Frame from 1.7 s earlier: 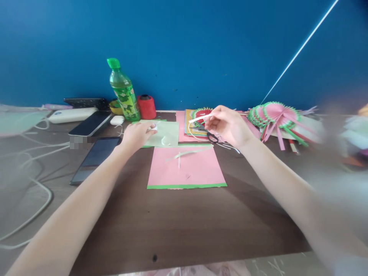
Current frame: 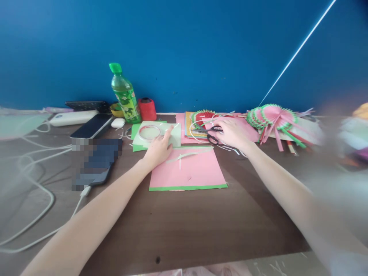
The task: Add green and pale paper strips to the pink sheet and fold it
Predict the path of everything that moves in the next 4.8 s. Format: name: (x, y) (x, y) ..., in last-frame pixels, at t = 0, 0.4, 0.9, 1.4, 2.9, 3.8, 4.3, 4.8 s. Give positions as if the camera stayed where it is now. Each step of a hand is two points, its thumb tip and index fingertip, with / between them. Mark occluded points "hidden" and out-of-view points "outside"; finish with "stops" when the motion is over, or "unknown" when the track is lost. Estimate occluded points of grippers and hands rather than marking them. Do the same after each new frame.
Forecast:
short piece of white tape: (175, 126) (176, 127) (174, 126) (173, 124) hidden (183, 129) stops
black-handled scissors: (210, 134) (209, 133) (223, 133) (238, 128) (206, 127) (187, 148) stops
tangle of white tape backing strips: (214, 133) (214, 133) (220, 136) (230, 138) (218, 137) stops
left hand: (169, 145)/(172, 126) (172, 146)/(173, 127) (171, 146)/(172, 127) (171, 144)/(171, 126) (164, 142)/(170, 124) (173, 142)/(175, 130) (173, 143)/(177, 130) (173, 143)/(177, 134)
right hand: (212, 132)/(212, 128) (212, 138)/(210, 132) (230, 136)/(231, 131) (237, 131)/(232, 125) (204, 120)/(201, 130) (185, 142)/(184, 152) (180, 147)/(186, 154) (179, 149)/(187, 154)

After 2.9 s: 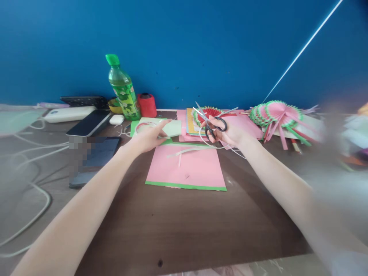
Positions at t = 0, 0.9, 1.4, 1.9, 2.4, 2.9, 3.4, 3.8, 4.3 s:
black-handled scissors: (209, 124) (189, 147) stops
left hand: (165, 140)/(171, 121) (175, 140)/(176, 127) (175, 141)/(178, 128) stops
right hand: (208, 117)/(204, 127) (187, 140)/(186, 151) (182, 146)/(189, 153) stops

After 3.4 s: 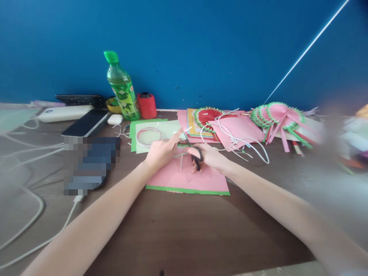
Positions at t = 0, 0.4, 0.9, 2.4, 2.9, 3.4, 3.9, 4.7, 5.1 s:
short piece of white tape: (186, 130) (186, 130) (186, 130) (187, 130) (176, 120) (164, 110) (167, 111) (173, 114) (175, 118)
black-handled scissors: (192, 149) (192, 149) (192, 149) (192, 149) (211, 139) (209, 139) (201, 139) (200, 142) (202, 144)
pale green paper sheet: (160, 135) (160, 135) (160, 135) (159, 135) (158, 135) (163, 134) (164, 134) (167, 136) (167, 137)
narrow pale paper strip: hidden hidden hidden hidden (196, 151) (202, 146) (213, 115) (206, 121) (204, 124)
left hand: (176, 142)/(180, 130) (176, 142)/(180, 131) (176, 143)/(180, 131) (174, 143)/(179, 130) (168, 139)/(172, 123) (162, 131)/(163, 116) (164, 133)/(166, 117) (166, 136)/(169, 120) (166, 138)/(172, 122)
right hand: (183, 150)/(191, 155) (183, 150)/(191, 155) (182, 150)/(191, 155) (182, 153)/(190, 155) (208, 140)/(209, 146) (207, 149)/(204, 141) (210, 143)/(200, 139) (210, 143)/(199, 144) (209, 146)/(200, 147)

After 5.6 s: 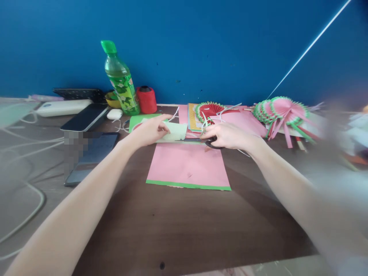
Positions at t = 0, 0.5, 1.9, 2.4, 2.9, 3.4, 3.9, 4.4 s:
black-handled scissors: (202, 140) hidden (224, 130) (227, 131) stops
pale green paper sheet: (167, 133) (164, 133) (162, 135) (161, 135) (160, 135) (159, 136) (160, 136) (160, 139)
narrow pale paper strip: (205, 120) hidden (180, 162) (182, 166) (180, 166) (176, 168) (178, 167) (180, 169)
left hand: (165, 133)/(171, 118) (163, 132)/(168, 119) (171, 166)/(178, 132) (173, 170)/(179, 134) (172, 170)/(182, 136) (166, 169)/(176, 135) (167, 169)/(175, 134) (153, 168)/(161, 128)

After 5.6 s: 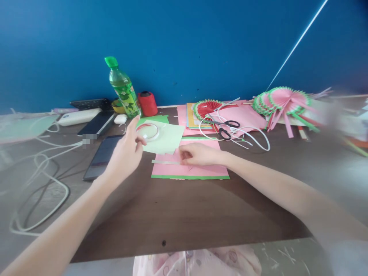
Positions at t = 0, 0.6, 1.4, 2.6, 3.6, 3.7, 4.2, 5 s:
narrow pale paper strip: (177, 163) (180, 162) (181, 162) (187, 157) (189, 157) (189, 158) stops
left hand: (141, 144)/(139, 119) (177, 161)/(180, 136) (174, 164)/(184, 141) (172, 163)/(181, 142) (173, 163)/(183, 143) (174, 163)/(183, 143) (173, 164)/(183, 143) (171, 164)/(179, 142)
right hand: (183, 164)/(185, 162) (183, 164)/(183, 162) (199, 135)/(192, 137) (209, 151)/(211, 152) (211, 149)/(212, 150) (211, 146)/(212, 147) (214, 148)/(207, 151) (211, 149)/(205, 154)

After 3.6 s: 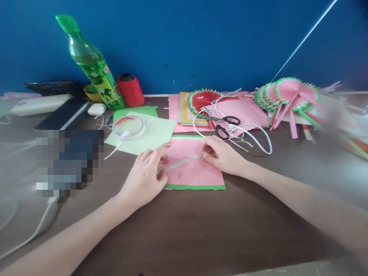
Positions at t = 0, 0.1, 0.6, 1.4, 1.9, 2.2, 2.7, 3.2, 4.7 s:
short piece of white tape: (177, 142) (177, 142) (177, 142) (171, 139) (144, 125) (169, 147) (194, 147) (203, 145) (200, 149)
narrow pale paper strip: (178, 163) (178, 164) (178, 164) (175, 166) (173, 166) (173, 166) (173, 166) (175, 166) (171, 168)
left hand: (158, 171)/(171, 146) (159, 171)/(171, 146) (158, 172)/(172, 146) (156, 172)/(166, 144) (140, 159)/(143, 134) (162, 149)/(169, 150) (188, 152)/(200, 148) (186, 159)/(199, 148) (187, 154)/(189, 159)
right hand: (205, 153)/(206, 154) (206, 150)/(207, 151) (209, 152)/(200, 157) (205, 154)/(198, 159) (206, 155)/(198, 158) (208, 154)/(197, 157) (211, 153)/(196, 157) (214, 143)/(207, 139) (207, 143)/(210, 146)

